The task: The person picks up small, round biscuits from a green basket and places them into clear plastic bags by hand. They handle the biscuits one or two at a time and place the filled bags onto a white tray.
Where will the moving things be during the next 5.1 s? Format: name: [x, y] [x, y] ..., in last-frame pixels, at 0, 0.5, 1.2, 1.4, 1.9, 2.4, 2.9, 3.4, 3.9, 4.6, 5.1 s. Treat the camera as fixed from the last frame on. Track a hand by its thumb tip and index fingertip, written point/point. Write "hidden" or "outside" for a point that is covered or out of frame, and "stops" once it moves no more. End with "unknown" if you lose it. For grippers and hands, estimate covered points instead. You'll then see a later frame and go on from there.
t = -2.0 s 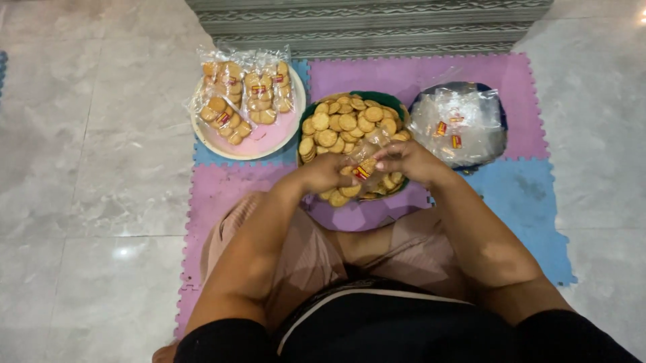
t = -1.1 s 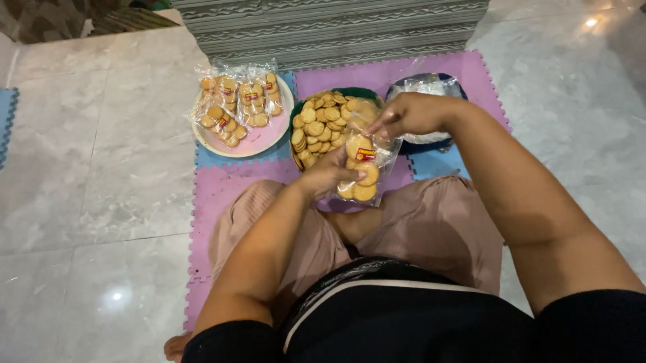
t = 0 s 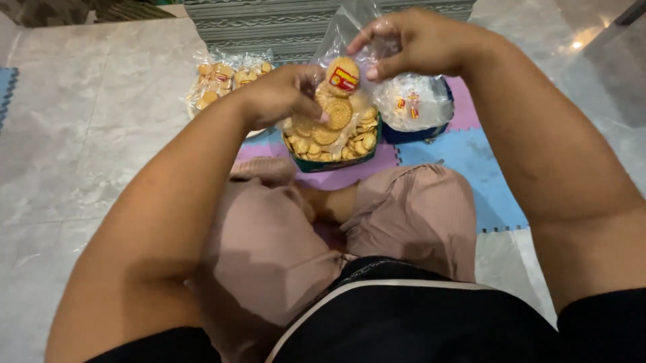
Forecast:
clear plastic bag of biscuits with red label: [338, 86] [345, 93] [278, 70] [256, 67] [253, 72] [282, 83] [296, 100] [287, 100] [289, 94] [294, 100] [285, 97]
green basket of biscuits: [332, 133] [332, 133] [332, 133] [332, 133] [316, 115] [299, 105] stops
dark blue basket of empty plastic bags: [416, 105] [416, 105] [416, 105] [416, 105] [416, 105] [425, 89] [371, 46] stops
left hand: [319, 119]/[335, 98] [341, 117]/[355, 98] [268, 98]/[280, 81] [261, 92]/[265, 75] [258, 93]/[260, 80] [285, 108]/[280, 91] [285, 136]/[291, 115] [275, 129]/[283, 107] [266, 99]/[268, 97] [277, 103]/[279, 98] [263, 107]/[264, 104]
right hand: [376, 80]/[355, 54] [383, 60]/[370, 55] [403, 6]/outside [411, 91]/[421, 99] [342, 155]/[346, 157] [402, 114]/[402, 118] [308, 59]/[305, 47] [303, 87]/[298, 76] [307, 83]/[311, 77] [315, 94]/[315, 92] [330, 131]/[332, 121]

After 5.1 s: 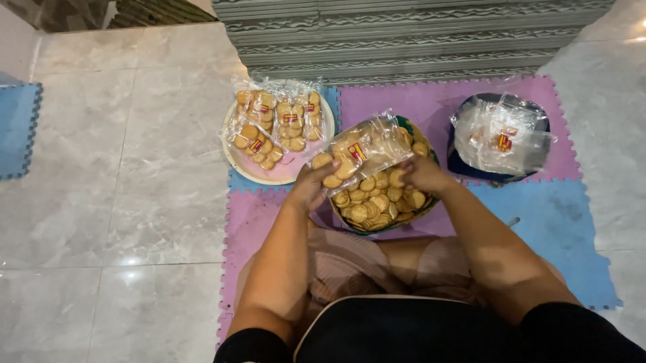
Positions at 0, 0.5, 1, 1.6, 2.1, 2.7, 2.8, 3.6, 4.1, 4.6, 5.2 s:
clear plastic bag of biscuits with red label: [359, 153] [362, 162] [371, 176] [369, 176] [369, 171] [364, 164] [365, 164] [340, 156] [336, 161] [348, 162] [350, 154]
small round biscuit: hidden hidden hidden hidden hidden hidden hidden hidden [409, 161] [438, 167] [432, 138]
left hand: [336, 168]/[334, 158] [339, 170]/[337, 164] [353, 173]/[352, 170] [348, 170]/[348, 176] [351, 184]/[347, 172] [350, 178]/[344, 171] [351, 178]/[345, 169] [321, 162]/[320, 160] [320, 170]/[316, 168] [333, 171]/[327, 165] [328, 166]/[322, 158]
right hand: [402, 181]/[401, 168] [393, 157]/[397, 135] [388, 191]/[380, 177] [383, 186]/[377, 168] [379, 180]/[375, 165] [386, 170]/[372, 151] [383, 167]/[365, 151] [399, 196]/[392, 181] [409, 175]/[416, 172] [439, 166]/[445, 165] [437, 133]/[444, 127]

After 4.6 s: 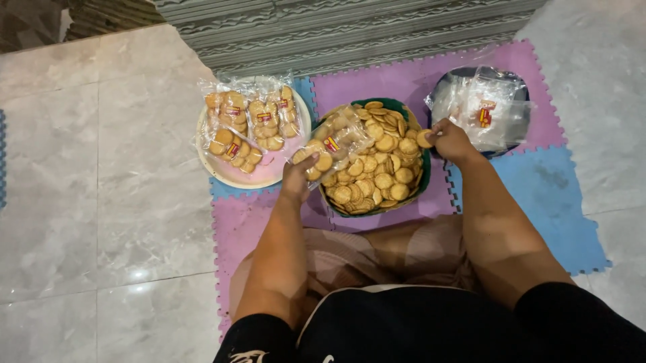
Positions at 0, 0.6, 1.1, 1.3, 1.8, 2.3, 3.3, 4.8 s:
clear plastic bag of biscuits with red label: [331, 145] [331, 137] [335, 140] [336, 143] [342, 151] [345, 157] [365, 185] [323, 157]
small round biscuit: [425, 139] [415, 110] [401, 108] [397, 112] [382, 126] [369, 154] [364, 180] [313, 154]
left hand: [316, 157]/[310, 151] [309, 153]/[303, 145] [309, 157]/[306, 145] [312, 159]/[309, 146] [317, 163]/[313, 149] [319, 165]/[317, 154] [346, 186]/[356, 180] [321, 167]/[317, 154]
right hand: [426, 138]/[432, 136] [419, 104]/[425, 97] [408, 109]/[417, 96] [405, 111]/[414, 98] [390, 126]/[399, 111] [387, 143]/[381, 146] [387, 179]/[371, 168] [353, 194]/[352, 186]

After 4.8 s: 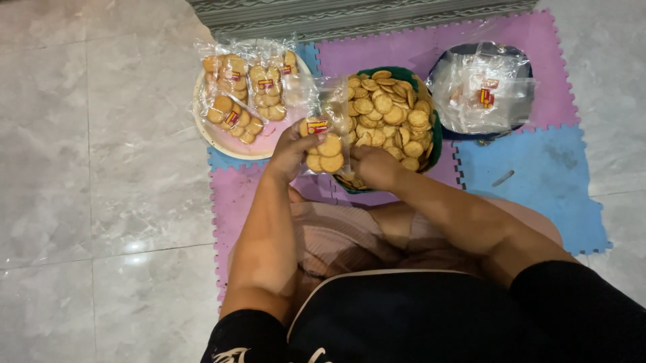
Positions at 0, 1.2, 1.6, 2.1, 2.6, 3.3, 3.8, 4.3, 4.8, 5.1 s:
clear plastic bag of biscuits with red label: [325, 131] [350, 150] [350, 154] [354, 157] [353, 157] [360, 155] [320, 134] [309, 128] [320, 139] [339, 144]
small round biscuit: [314, 128] [340, 149] [341, 150] [345, 154] [346, 150] hidden hidden hidden hidden hidden
small round biscuit: hidden [383, 102] [376, 117] [370, 152] [369, 151] [370, 154] hidden hidden hidden hidden
small round biscuit: hidden hidden hidden hidden hidden hidden hidden hidden [389, 116] [393, 94]
left hand: [322, 142]/[318, 128] [350, 168]/[346, 153] [351, 170]/[349, 157] [351, 173]/[352, 158] [350, 167]/[349, 153] [356, 160]/[356, 141] [316, 140]/[314, 128] [311, 133]/[307, 121] [318, 146]/[316, 129] [340, 154]/[337, 135]
right hand: [354, 172]/[353, 163] [390, 103]/[396, 88] [381, 120]/[381, 104] [378, 151]/[365, 143] [378, 151]/[366, 133] [382, 153]/[374, 140] [386, 107]/[384, 93] [369, 140]/[378, 127] [394, 116]/[396, 112] [405, 92]/[403, 85]

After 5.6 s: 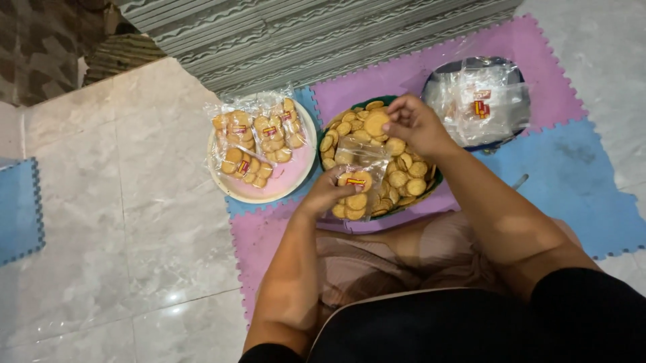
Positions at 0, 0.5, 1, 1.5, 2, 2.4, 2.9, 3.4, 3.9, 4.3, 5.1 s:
clear plastic bag of biscuits with red label: [357, 180] [356, 189] [358, 192] [364, 194] [364, 192] [361, 190] [333, 180] [332, 178] [333, 180] [334, 181] [339, 183]
small round biscuit: [376, 124] [364, 167] [370, 177] [370, 174] [364, 179] [355, 178] [323, 167] [319, 166] [322, 167] [321, 167] [329, 171]
small round biscuit: hidden hidden hidden hidden hidden hidden hidden hidden [369, 176] [377, 126] [378, 135]
left hand: [359, 191]/[356, 170] [360, 198]/[359, 178] [364, 200]/[363, 180] [367, 202]/[368, 180] [366, 198]/[366, 180] [364, 192]/[361, 181] [335, 179]/[329, 168] [333, 177]/[326, 166] [336, 179]/[330, 167] [335, 179]/[329, 166] [344, 185]/[337, 174]
right hand: [384, 128]/[390, 108] [374, 163]/[371, 158] [384, 179]/[378, 172] [385, 175]/[377, 171] [383, 175]/[372, 167] [371, 149]/[360, 145] [402, 101]/[369, 119] [366, 184]/[372, 159] [371, 184]/[374, 175] [384, 132]/[379, 122] [383, 135]/[381, 119]

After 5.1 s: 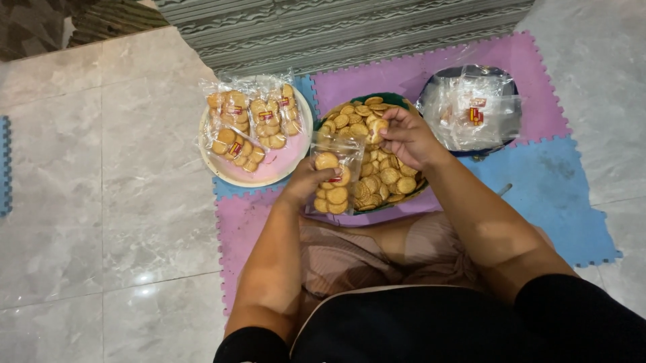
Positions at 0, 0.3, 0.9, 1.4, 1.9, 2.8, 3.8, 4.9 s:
clear plastic bag of biscuits with red label: [334, 174] [338, 180] [338, 184] [336, 186] [337, 190] [341, 191] [345, 183] [362, 174]
small round biscuit: [326, 161] [332, 167] [337, 171] [335, 173] [341, 177] [344, 177] [341, 168] hidden
small round biscuit: [378, 130] [376, 127] [364, 147] [355, 161] [358, 172] [362, 181] [358, 172] hidden
left hand: [339, 177]/[333, 165] [345, 184]/[339, 170] [346, 191]/[345, 172] [347, 192]/[345, 173] [347, 196]/[349, 175] [351, 197]/[354, 174] [354, 179]/[351, 158] [353, 138]/[352, 142]
right hand: [383, 131]/[382, 115] [378, 128]/[379, 111] [362, 152]/[364, 136] [362, 163]/[361, 155] [363, 173]/[359, 162] [364, 177]/[362, 168] [361, 170]/[360, 161] [356, 141]/[358, 136]

